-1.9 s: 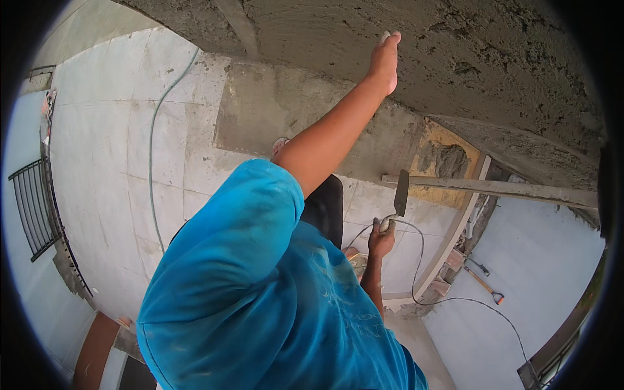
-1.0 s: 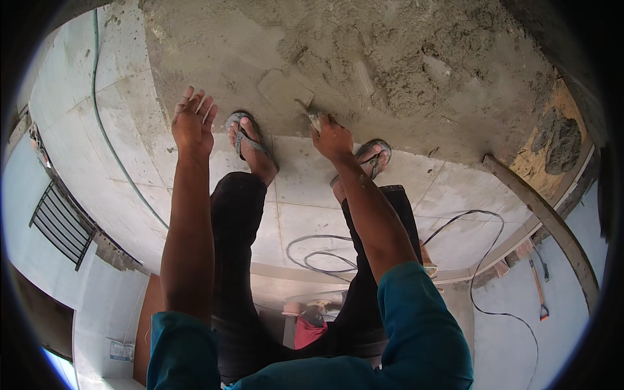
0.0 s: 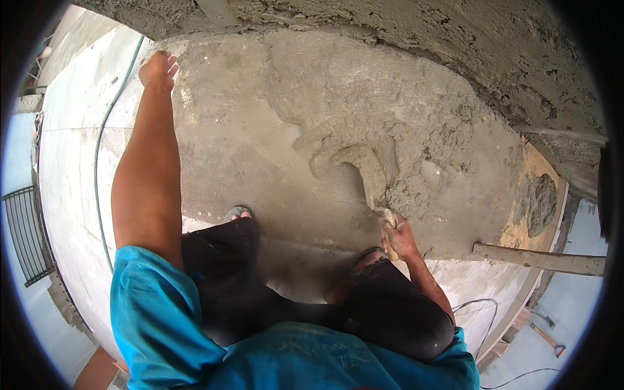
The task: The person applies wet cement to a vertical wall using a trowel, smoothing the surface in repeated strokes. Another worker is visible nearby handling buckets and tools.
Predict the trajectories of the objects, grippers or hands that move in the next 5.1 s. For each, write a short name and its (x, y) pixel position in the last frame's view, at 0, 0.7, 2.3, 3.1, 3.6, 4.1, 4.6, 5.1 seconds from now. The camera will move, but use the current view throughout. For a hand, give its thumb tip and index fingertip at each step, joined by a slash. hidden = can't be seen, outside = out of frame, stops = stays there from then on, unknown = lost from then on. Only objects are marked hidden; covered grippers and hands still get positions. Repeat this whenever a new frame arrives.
steel trowel with wooden handle: (373, 183) (380, 176) (354, 210) (363, 118) (274, 72) (279, 154) (314, 114) (266, 57)
left hand: (163, 53)/(166, 54) (154, 66)/(156, 67) (170, 46)/(172, 44) (176, 56)/(178, 50) (101, 124)/(107, 115) (108, 141)/(131, 124) (83, 169)/(99, 142) (67, 174)/(73, 147)
right hand: (383, 225)/(383, 224) (386, 203)/(382, 206) (375, 244)/(386, 232) (395, 134)/(408, 116) (305, 62)/(309, 61) (318, 171)/(321, 153) (350, 129)/(357, 109) (306, 40)/(307, 44)

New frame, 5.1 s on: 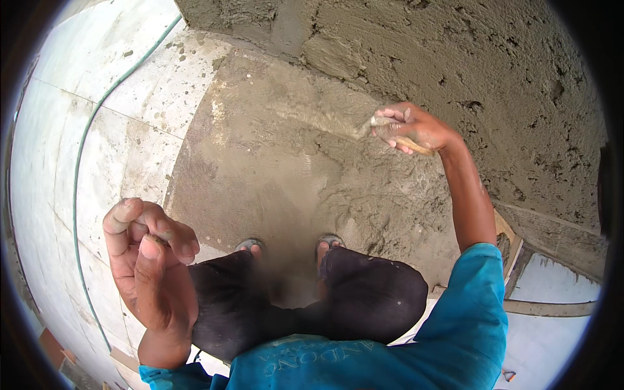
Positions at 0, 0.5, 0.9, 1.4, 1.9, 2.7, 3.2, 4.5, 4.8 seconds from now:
steel trowel with wooden handle: (336, 126) (366, 96) (333, 63) (380, 14) (505, 14) (329, 163) (318, 222) (359, 202) (370, 160)
left hand: (145, 242)/(135, 189) (185, 152)/(190, 135) (186, 143)/(193, 131) (188, 126)/(193, 116) (174, 135)/(182, 119) (180, 288)/(206, 257) (256, 262)/(304, 239) (185, 319)/(207, 286) (160, 317)/(173, 279)
right hand: (383, 133)/(373, 127) (392, 129)/(395, 113) (361, 96)/(368, 81) (416, 59)/(424, 46) (495, 69)/(499, 57) (326, 186)/(324, 187) (339, 254)/(347, 246) (386, 218)/(395, 207) (409, 169)/(405, 162)

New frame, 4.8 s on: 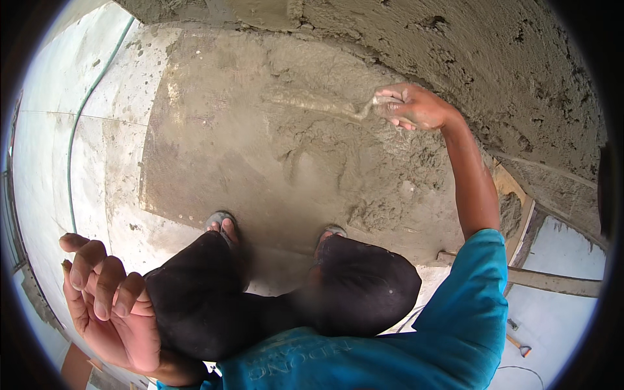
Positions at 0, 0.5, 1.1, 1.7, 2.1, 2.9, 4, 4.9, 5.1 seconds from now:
steel trowel with wooden handle: (331, 106) (384, 59) outside outside (351, 26) (425, 95) (302, 221) (265, 27) hidden
left hand: (67, 266)/(66, 231) (83, 245)/(86, 211) (76, 270)/(79, 242) (78, 287)/(80, 260) (83, 312)/(82, 283) (95, 292)/(97, 266) (77, 283)/(79, 254) (128, 206)/(132, 199) (121, 288)/(120, 277)
right hand: (380, 111)/(378, 106) (425, 90)/(427, 71) (378, 19)/(386, 3) (446, 44)/(455, 26) (388, 64)/(394, 47) (428, 152)/(440, 142) (331, 235)/(336, 220) (397, 4)/(377, 8) unknown

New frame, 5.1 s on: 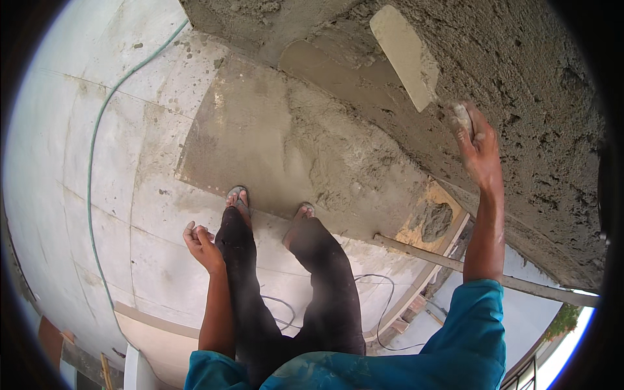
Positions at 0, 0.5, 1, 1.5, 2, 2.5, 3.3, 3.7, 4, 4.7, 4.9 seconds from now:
steel trowel with wooden handle: (409, 64) (343, 80) (376, 55) (436, 34) (377, 180) (297, 153) (306, 171) (340, 173) (342, 173) (390, 139) (368, 113)
left hand: (199, 226)/(194, 220) (197, 277)/(192, 274) (210, 269)/(203, 264) (203, 269)/(197, 263) (189, 274)/(184, 267) (185, 280)/(177, 275) (191, 280)/(183, 276) (208, 285)/(200, 279) (225, 275)/(217, 269) (245, 278)/(237, 274) (253, 284)/(244, 280)
right hand: (444, 123)/(444, 107) (364, 117)/(370, 105) (402, 103)/(412, 89) (464, 96)/(466, 76) (364, 206)/(373, 203) (293, 167)/(296, 167) (304, 194)/(312, 190) (343, 194)/(351, 186) (369, 198)/(371, 186) (409, 165)/(412, 155) (382, 139)/(386, 129)

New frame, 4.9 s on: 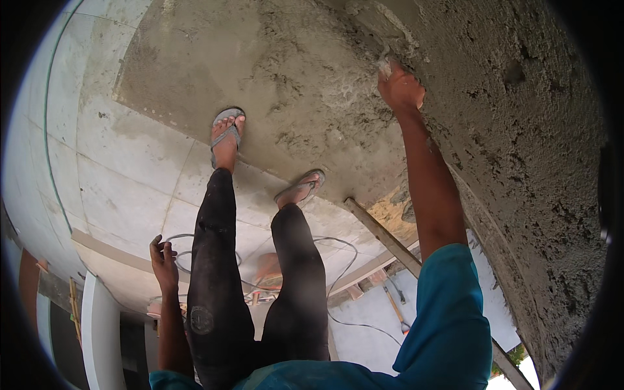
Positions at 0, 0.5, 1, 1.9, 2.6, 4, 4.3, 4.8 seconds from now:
steel trowel with wooden handle: (371, 39) (401, 3) (401, 84) (477, 68) (312, 143) (336, 135) (276, 170) (280, 141)
left hand: (167, 243)/(161, 235) (177, 248)/(170, 240) (182, 246)/(175, 237) (182, 241)/(176, 232) (214, 272)/(206, 263) (230, 272)/(230, 260) stops
right hand: (382, 80)/(393, 68) (410, 67)/(421, 48) (421, 132)/(430, 118) (460, 124)/(472, 110) (325, 179)/(334, 164) (335, 169)/(341, 164) (295, 183)/(301, 176) (280, 169)/(287, 163)

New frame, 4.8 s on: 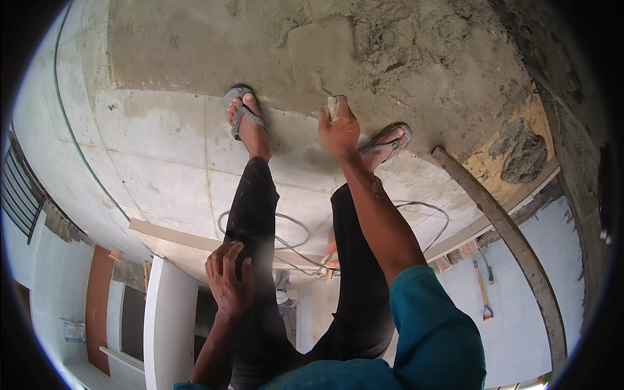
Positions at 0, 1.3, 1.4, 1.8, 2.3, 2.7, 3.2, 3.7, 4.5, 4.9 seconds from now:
steel trowel with wooden handle: (318, 66) (368, 26) (391, 15) (410, 11) hidden outside hidden outside hidden (343, 62)
left hand: (245, 261)/(239, 245) (240, 255)/(235, 243) (247, 254)/(241, 243) (298, 280)/(285, 271) (306, 260)/(295, 248) (289, 250)/(280, 237) (286, 257)/(278, 242) (286, 250)/(279, 237) (292, 274)/(284, 261) (293, 279)/(280, 263)
right hand: (326, 106)/(337, 97) (390, 60)/(407, 48) (420, 58)/(438, 44) (493, 85)/(491, 48) unknown

